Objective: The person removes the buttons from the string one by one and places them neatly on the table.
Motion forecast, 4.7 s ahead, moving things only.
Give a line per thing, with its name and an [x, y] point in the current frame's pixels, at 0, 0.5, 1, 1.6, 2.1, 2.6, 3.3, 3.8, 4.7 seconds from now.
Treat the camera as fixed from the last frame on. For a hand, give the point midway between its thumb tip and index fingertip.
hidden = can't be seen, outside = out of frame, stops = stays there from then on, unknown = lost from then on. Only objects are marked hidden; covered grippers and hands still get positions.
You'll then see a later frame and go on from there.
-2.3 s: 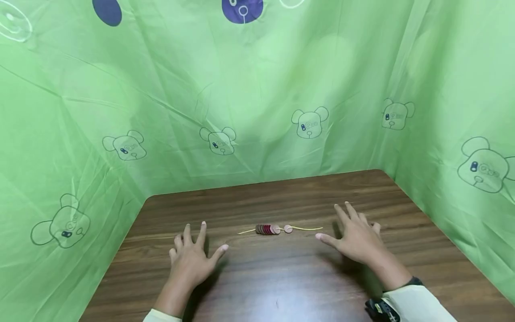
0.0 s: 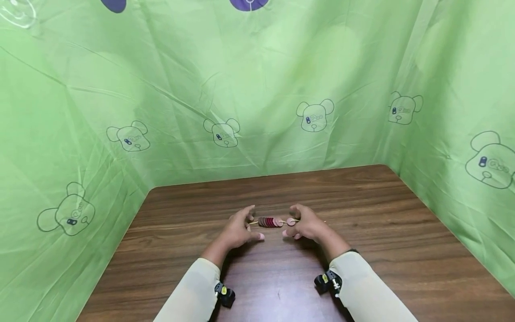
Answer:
left hand: [258, 223] [257, 227] [253, 226] [252, 224] [256, 218] [257, 222] [259, 226] [264, 225] [274, 212]
right hand: [286, 224] [288, 226] [287, 226] [287, 225] [287, 225] [285, 227] [285, 225] [281, 226] [272, 226]

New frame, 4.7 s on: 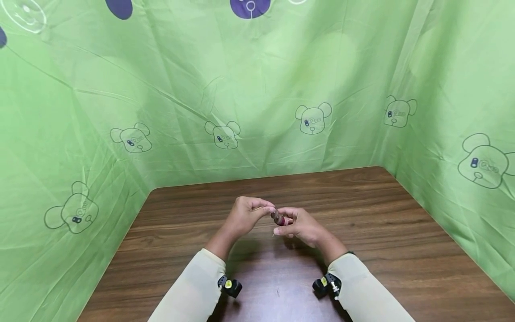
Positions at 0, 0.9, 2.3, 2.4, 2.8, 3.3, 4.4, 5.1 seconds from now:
yellow string with buttons: [279, 219] [275, 218] [285, 221] [286, 221] [288, 220] [290, 221] [297, 223] [297, 226]
left hand: [273, 211] [273, 204] [267, 221] [267, 222] [270, 222] [271, 222] [277, 225] [277, 226]
right hand: [271, 225] [269, 218] [281, 224] [282, 225] [283, 223] [285, 223] [284, 228] [282, 232]

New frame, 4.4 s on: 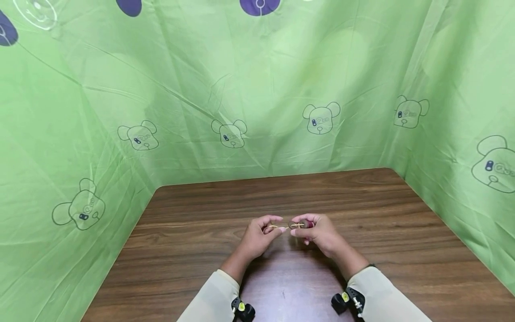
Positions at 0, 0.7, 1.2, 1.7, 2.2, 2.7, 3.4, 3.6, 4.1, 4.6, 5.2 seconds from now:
yellow string with buttons: [304, 224] [304, 227] [303, 229] [303, 228] [303, 228] [298, 226] [303, 219] [304, 218] [306, 217] [308, 217] [314, 216]
brown button: hidden [287, 226] [287, 229] [287, 229] [285, 230] [281, 227] [269, 220] [266, 219] [264, 218] stops
left hand: [283, 226] [283, 227] [286, 231] [287, 233] [286, 235] [280, 230] [269, 224] [266, 223] [262, 222] stops
right hand: [291, 229] [289, 233] [288, 237] [289, 236] [288, 237] [290, 231] [296, 221] [297, 219] [298, 220] [300, 218] [304, 217]

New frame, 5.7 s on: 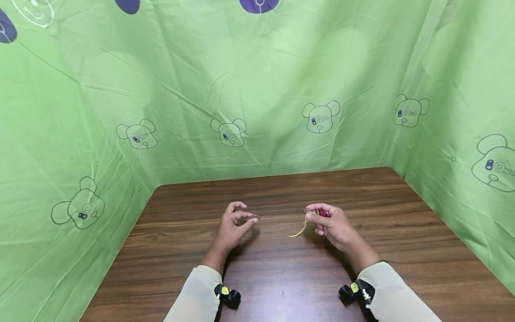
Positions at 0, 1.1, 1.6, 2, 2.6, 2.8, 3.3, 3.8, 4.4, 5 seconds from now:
yellow string with buttons: [317, 215] [315, 216] [315, 216] [315, 216] [314, 216] [313, 216] [313, 218] [311, 220] stops
left hand: [255, 221] [249, 220] [248, 217] [247, 217] [248, 215] [252, 214] [277, 218] [287, 223] stops
right hand: [305, 215] [303, 216] [304, 219] [303, 217] [301, 218] [299, 219] [298, 220] [295, 222] [293, 227] [294, 226]

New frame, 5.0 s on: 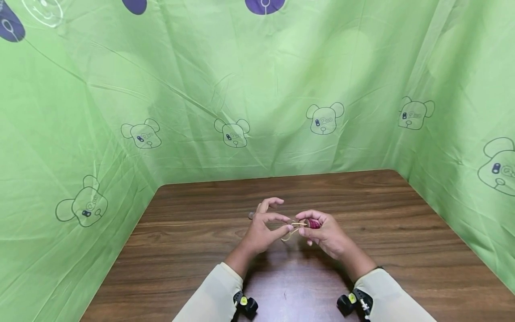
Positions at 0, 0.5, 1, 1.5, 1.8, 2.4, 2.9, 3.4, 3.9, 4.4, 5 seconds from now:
yellow string with buttons: [311, 224] [308, 221] [307, 216] [310, 213] [313, 210] [315, 211] stops
brown button: [291, 223] [284, 218] [276, 213] [272, 211] [270, 210] [269, 210] [264, 209] stops
left hand: [290, 228] [282, 221] [276, 218] [271, 215] [270, 215] [267, 214] [263, 214] stops
right hand: [296, 227] [300, 224] [303, 218] [307, 213] [312, 210] [315, 209] [317, 209] [322, 206] [319, 208] [317, 207] [311, 213]

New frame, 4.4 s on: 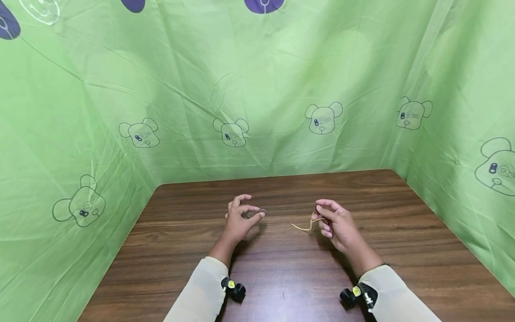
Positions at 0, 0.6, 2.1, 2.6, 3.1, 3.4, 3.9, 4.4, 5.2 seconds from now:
left hand: [261, 215] [260, 215] [261, 215] [261, 215] [261, 216] [262, 217] [261, 216] [266, 212] [283, 218]
right hand: [316, 207] [310, 212] [312, 209] [312, 210] [311, 210] [312, 210] [311, 210] [309, 216] [304, 216]

